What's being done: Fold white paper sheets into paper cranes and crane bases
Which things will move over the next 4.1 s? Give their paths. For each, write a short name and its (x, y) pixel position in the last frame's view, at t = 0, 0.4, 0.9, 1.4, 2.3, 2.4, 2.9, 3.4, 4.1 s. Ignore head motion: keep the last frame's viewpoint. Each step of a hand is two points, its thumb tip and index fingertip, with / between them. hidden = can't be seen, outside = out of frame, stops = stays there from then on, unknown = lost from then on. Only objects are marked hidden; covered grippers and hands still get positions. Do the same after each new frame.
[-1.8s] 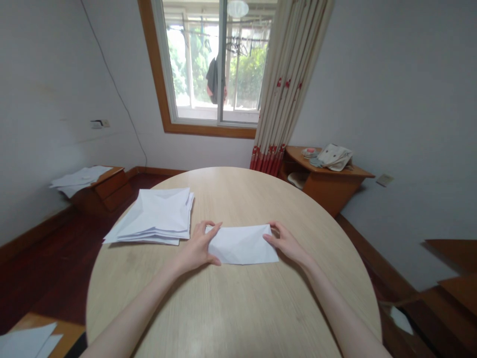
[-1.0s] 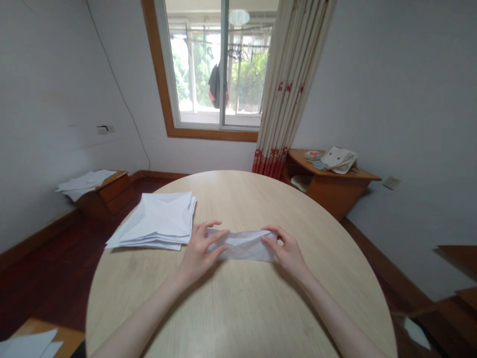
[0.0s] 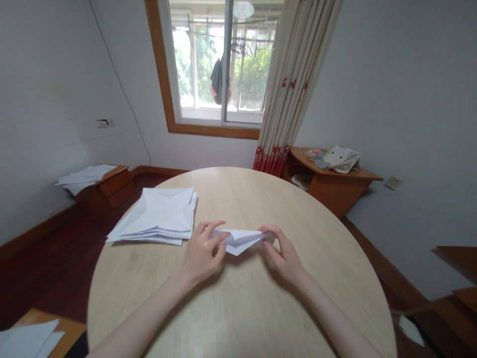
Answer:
folded white paper sheet: (241, 241) (240, 240) (240, 243) (242, 244) (242, 246) (241, 248) (246, 245) (247, 248) (243, 252)
left hand: (222, 239)/(231, 237) (221, 241)/(231, 231) (223, 248)/(236, 230) (214, 246)/(238, 228) (229, 242)/(233, 243) (230, 244)/(236, 245) (240, 258)/(247, 242) (231, 250)/(241, 246) (231, 247)/(222, 221)
right hand: (266, 241)/(261, 235) (267, 240)/(260, 239) (263, 246)/(253, 231) (265, 243)/(261, 224) (260, 249)/(249, 244) (259, 251)/(247, 246) (259, 250)/(252, 248) (259, 249)/(251, 241) (264, 250)/(255, 249)

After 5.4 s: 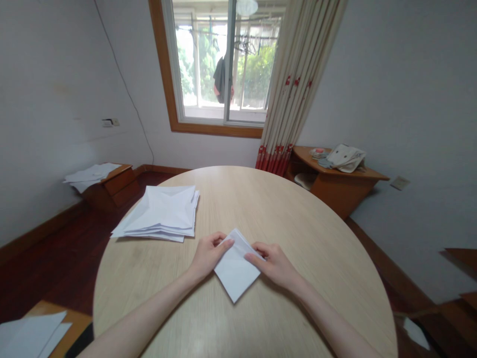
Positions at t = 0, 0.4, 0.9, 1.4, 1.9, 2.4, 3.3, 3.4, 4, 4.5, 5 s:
folded white paper sheet: (237, 266) (234, 269) (239, 272) (235, 260) (232, 269) (240, 252) (242, 253) (242, 253) (242, 256) (243, 256) (244, 262)
left hand: (234, 239)/(232, 246) (233, 237)/(231, 247) (233, 237)/(230, 251) (228, 231)/(222, 240) (227, 232)/(218, 243) (227, 242)/(229, 229) (241, 270)/(239, 243) (243, 274)/(240, 242) (242, 281)/(243, 237) (240, 268)/(242, 237) (228, 250)/(237, 237)
right hand: (247, 254)/(246, 260) (243, 264)/(245, 265) (246, 249)/(250, 255) (248, 255)/(248, 255) (245, 253)/(248, 256) (255, 241)/(253, 247) (250, 253)/(241, 238) (249, 254)/(241, 238) (246, 286)/(241, 237) (252, 261)/(241, 240) (253, 249)/(242, 236)

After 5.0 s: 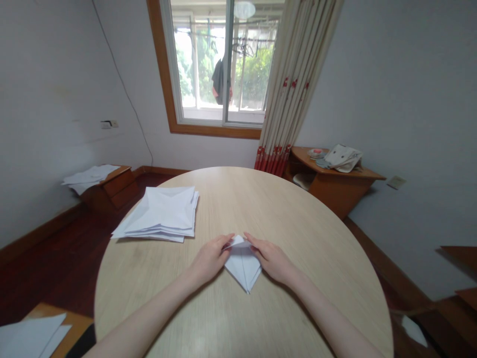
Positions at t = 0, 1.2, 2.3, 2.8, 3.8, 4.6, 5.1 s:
left hand: (228, 250)/(237, 236) (228, 254)/(238, 253) (233, 258)/(233, 260) (235, 257)/(233, 260) (230, 264)/(234, 263) (233, 255)/(237, 258) (234, 259)/(232, 261)
right hand: (252, 249)/(241, 236) (251, 248)/(242, 249) (252, 256)/(246, 262) (250, 253)/(245, 260) (261, 263)/(254, 271) (256, 261)/(256, 268) (249, 257)/(251, 264)

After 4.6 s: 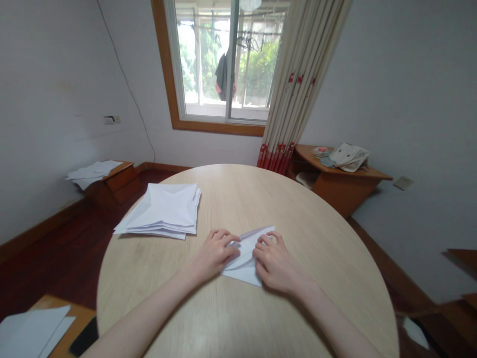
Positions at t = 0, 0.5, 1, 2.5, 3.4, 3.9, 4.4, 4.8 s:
folded white paper sheet: (245, 257) (244, 256) (244, 256) (242, 246) (240, 248) stops
left hand: (235, 253)/(239, 257) (236, 258)/(234, 259) (237, 263)/(233, 260) (234, 262)/(243, 260) (229, 260)/(231, 264) (231, 247)/(241, 241) (229, 249)/(240, 240) (238, 255)/(240, 242)
right hand: (258, 260)/(258, 267) (251, 256)/(253, 263) (251, 257)/(250, 261) (257, 258)/(239, 255) (258, 256)/(250, 263) (257, 251)/(246, 237) (256, 255)/(241, 238) (259, 259)/(241, 241)

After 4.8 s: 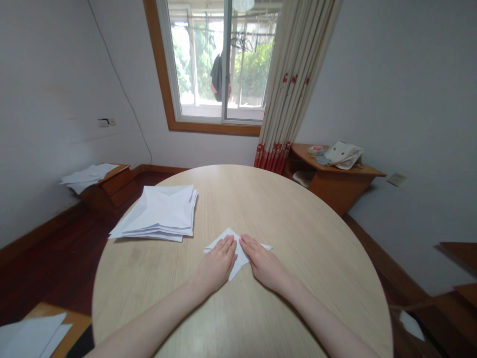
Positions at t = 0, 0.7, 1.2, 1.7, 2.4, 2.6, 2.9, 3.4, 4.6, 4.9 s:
left hand: (235, 255)/(237, 242) (235, 257)/(238, 242) (235, 258)/(238, 242) (233, 258)/(238, 242) (235, 259)/(236, 242) (234, 260)/(238, 245) (235, 264)/(238, 264) (234, 256)/(238, 261) (225, 255)/(236, 253) (226, 254)/(237, 253)
right hand: (256, 259)/(238, 241) (246, 256)/(236, 240) (245, 257)/(239, 239) (243, 257)/(243, 238) (243, 257)/(240, 238) (242, 257)/(237, 238) (247, 258)/(236, 253) (245, 262)/(247, 262) (251, 253)/(251, 254) (254, 255)/(252, 255)

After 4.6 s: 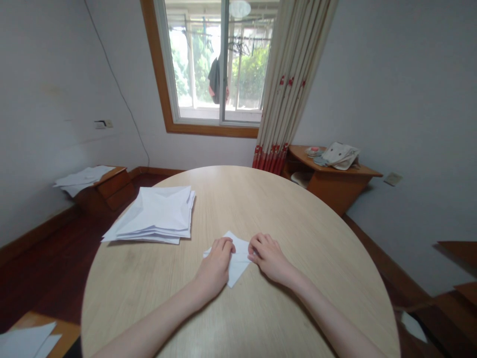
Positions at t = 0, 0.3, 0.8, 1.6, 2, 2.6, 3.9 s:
left hand: (224, 257)/(236, 255) (225, 256)/(236, 255) (225, 257)/(238, 254) (229, 260)/(239, 264) (240, 270)/(236, 260) (238, 264)/(232, 245) (229, 254)/(240, 252)
right hand: (251, 255)/(251, 257) (254, 257)/(252, 257) (255, 258)/(253, 254) (250, 252)/(238, 251) (250, 253)/(238, 247) (246, 264)/(237, 260) (246, 262)/(238, 263)

